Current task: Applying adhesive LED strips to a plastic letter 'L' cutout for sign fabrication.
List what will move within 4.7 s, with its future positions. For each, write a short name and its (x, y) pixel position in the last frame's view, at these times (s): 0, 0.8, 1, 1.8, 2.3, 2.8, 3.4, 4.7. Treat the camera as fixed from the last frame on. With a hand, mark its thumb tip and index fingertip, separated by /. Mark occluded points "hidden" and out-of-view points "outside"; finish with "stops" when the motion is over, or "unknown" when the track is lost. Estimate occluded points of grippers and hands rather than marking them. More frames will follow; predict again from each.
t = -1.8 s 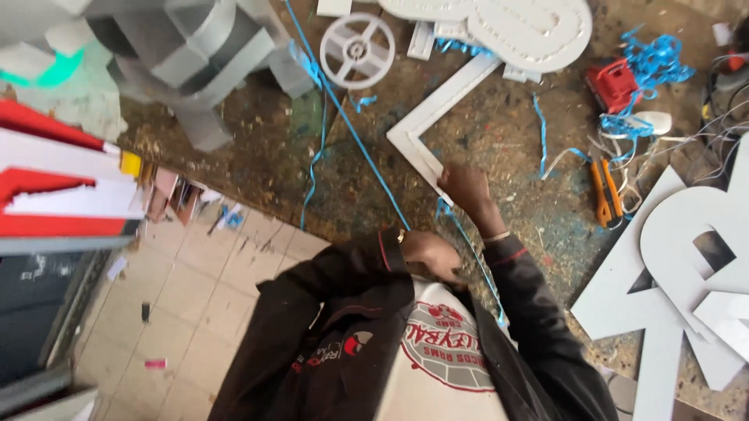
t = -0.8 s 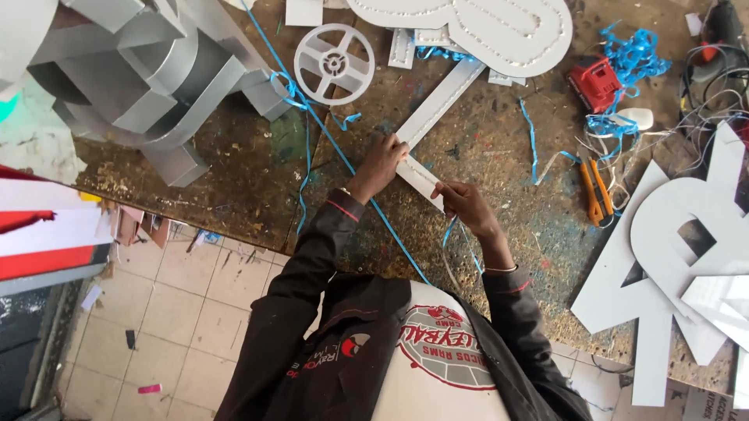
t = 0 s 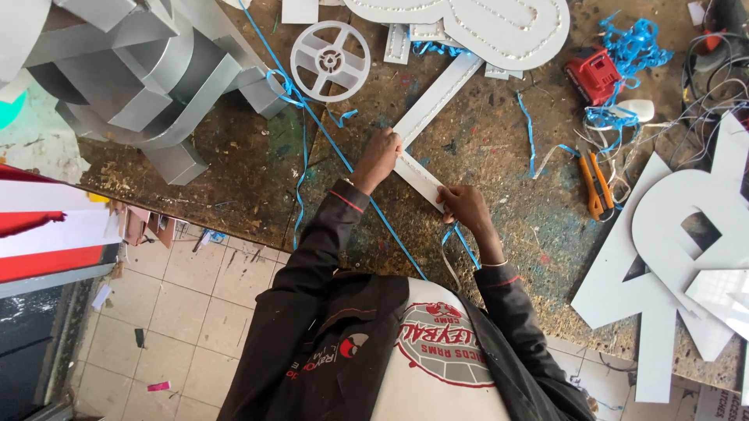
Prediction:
white plastic letter L cutout: (418, 118) (413, 120) (413, 122) (395, 152) (384, 197) (382, 193) stops
white adhesive LED strip: (421, 174) (421, 175) (421, 175) (455, 200) (482, 203) (492, 197) (498, 209) (475, 200)
curly blue backing ribbon: (466, 244) (468, 250) (469, 251) (479, 260) (489, 257) (496, 249) (528, 273) (528, 273)
left hand: (399, 153)/(394, 153) (397, 148)/(397, 148) (396, 150)/(396, 148) (442, 215)/(438, 189) (472, 203)/(471, 195) (473, 197)/(475, 195) stops
right hand: (439, 190)/(437, 204) (447, 195)/(446, 211) (447, 195)/(446, 211) (471, 199)/(468, 214) (486, 195)/(481, 200) (517, 198)/(515, 200) (555, 239)/(566, 231) (471, 205)/(473, 217)

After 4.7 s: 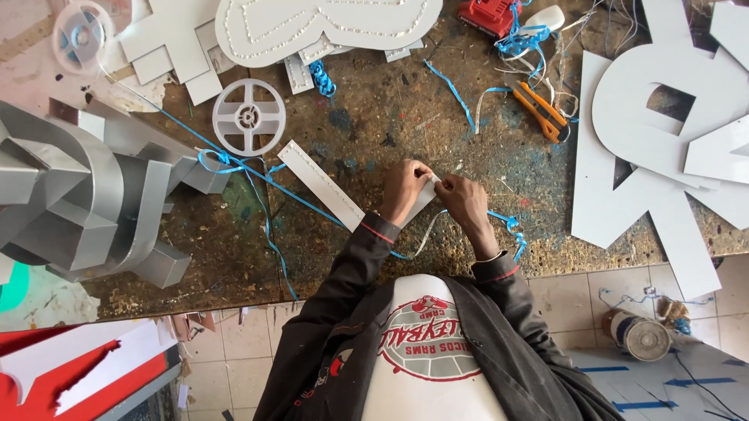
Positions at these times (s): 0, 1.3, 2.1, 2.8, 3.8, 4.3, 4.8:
white plastic letter L cutout: (345, 209) (353, 216) (370, 179) (373, 189) (359, 185) (373, 188) (369, 192)
white adhesive LED strip: (437, 180) (455, 212) (424, 229) (416, 229) (429, 183) (460, 197) (452, 155)
curly blue backing ribbon: (513, 228) (483, 260) (497, 274) (497, 274) hidden hidden hidden
left hand: (432, 175)/(431, 173) (433, 183)/(431, 179) (444, 172)/(431, 185) (401, 274)/(404, 278) (439, 144)/(442, 165) (452, 155)/(454, 161) (453, 163)/(453, 167)
right hand: (436, 186)/(445, 195) (465, 235)/(468, 234) (410, 291)/(404, 292) (428, 175)/(424, 170) (439, 168)/(432, 169) (492, 173)/(479, 171) (453, 142)/(458, 149)

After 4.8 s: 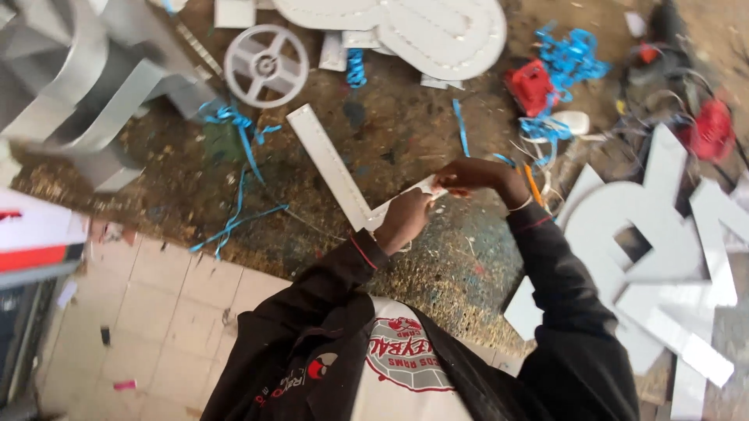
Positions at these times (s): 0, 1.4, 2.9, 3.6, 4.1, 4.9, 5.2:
white adhesive LED strip: (434, 195) (420, 207) (395, 218) (398, 221) (390, 227) (363, 243) (358, 244)
left hand: (432, 203)/(430, 206) (407, 219)/(413, 226) (354, 247)/(350, 253) (353, 246)/(347, 250) (352, 247)/(348, 251) (349, 247)/(346, 252) (344, 248)/(343, 249)
right hand: (441, 185)/(442, 193) (436, 190)/(436, 182) (438, 187)/(438, 180) (441, 187)/(441, 183) (423, 201)/(439, 191) (382, 223)/(409, 205) (381, 221)/(410, 204)

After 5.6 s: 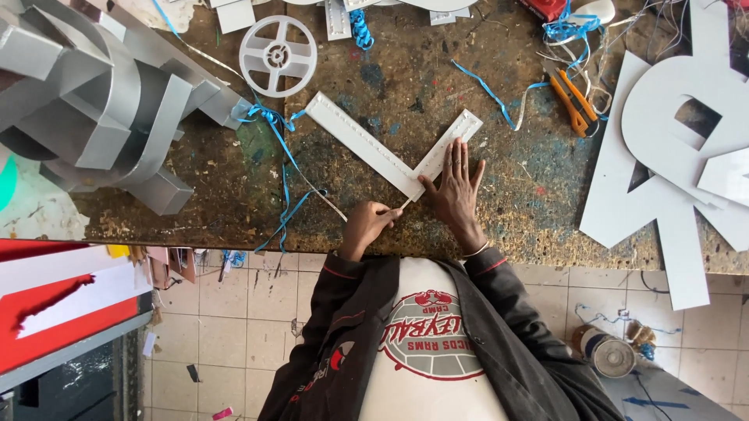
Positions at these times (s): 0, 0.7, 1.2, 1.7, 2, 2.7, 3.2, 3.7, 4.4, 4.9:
white plastic letter L cutout: (385, 161) (390, 174) (392, 173) (394, 174) (393, 174) (436, 165) (453, 162) stops
white adhesive LED strip: (408, 202) (427, 197) (419, 195) (412, 186) (377, 187) (400, 180) (416, 173) (422, 168) stops
left hand: (396, 209)/(394, 217) (420, 210)/(422, 214) (410, 203)/(411, 204) (396, 197)/(393, 188) (344, 187)/(342, 188) (356, 177)/(336, 167) (369, 172)/(370, 171) (366, 158)/(365, 158) stops
right hand: (416, 173)/(449, 143) (432, 182)/(430, 158) (433, 185)/(426, 174) (427, 184)/(432, 180) (427, 184)/(431, 179) (469, 171)/(478, 168) (493, 170)/(499, 169) stops

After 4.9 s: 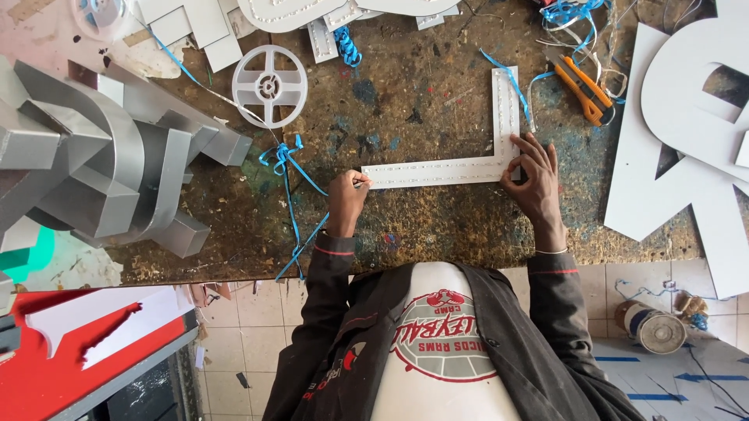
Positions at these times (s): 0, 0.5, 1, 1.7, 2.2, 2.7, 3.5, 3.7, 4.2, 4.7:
white plastic letter L cutout: (460, 171) (462, 171) (463, 171) (463, 171) (490, 167) (492, 164) stops
white adhesive LED strip: (425, 180) (428, 180) (428, 180) (428, 182) (449, 193) stops
orange utility knife: (582, 89) (582, 89) (582, 89) (582, 89) (574, 99) (433, 223) (421, 225) (420, 224) stops
left hand: (369, 181)/(366, 180) (369, 182)/(367, 181) (369, 181)/(367, 180) (370, 187)/(364, 185) (392, 205)/(397, 209) (402, 211)/(398, 207) (400, 207)/(399, 209) (400, 207)/(398, 209) (402, 208)/(399, 212) (400, 217)/(400, 217)
right hand: (504, 176)/(510, 172) (507, 175)/(513, 168) (515, 168)/(512, 162) (588, 115)/(595, 102) (566, 122)/(591, 107) (424, 234)/(429, 235) stops

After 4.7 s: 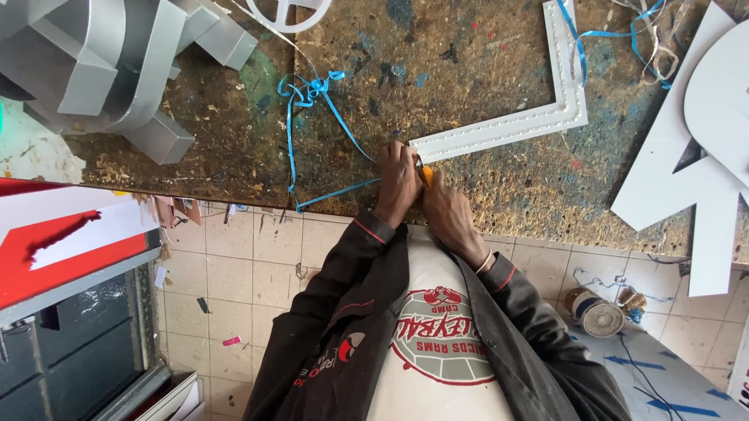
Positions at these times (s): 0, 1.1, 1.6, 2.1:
white plastic letter L cutout: (523, 125) (519, 128) (505, 130) (499, 139)
white adhesive LED strip: (466, 145) (375, 150) (389, 136) (360, 106)
orange utility knife: (426, 175) (530, 171) (599, 149) (599, 149)
left hand: (411, 167)/(412, 166) (379, 154)/(379, 143) (388, 142)/(392, 128) (367, 106)/(359, 99)
right hand: (431, 188)/(432, 190) (513, 174)/(525, 176) (538, 111)/(586, 95) (545, 105)/(545, 117)

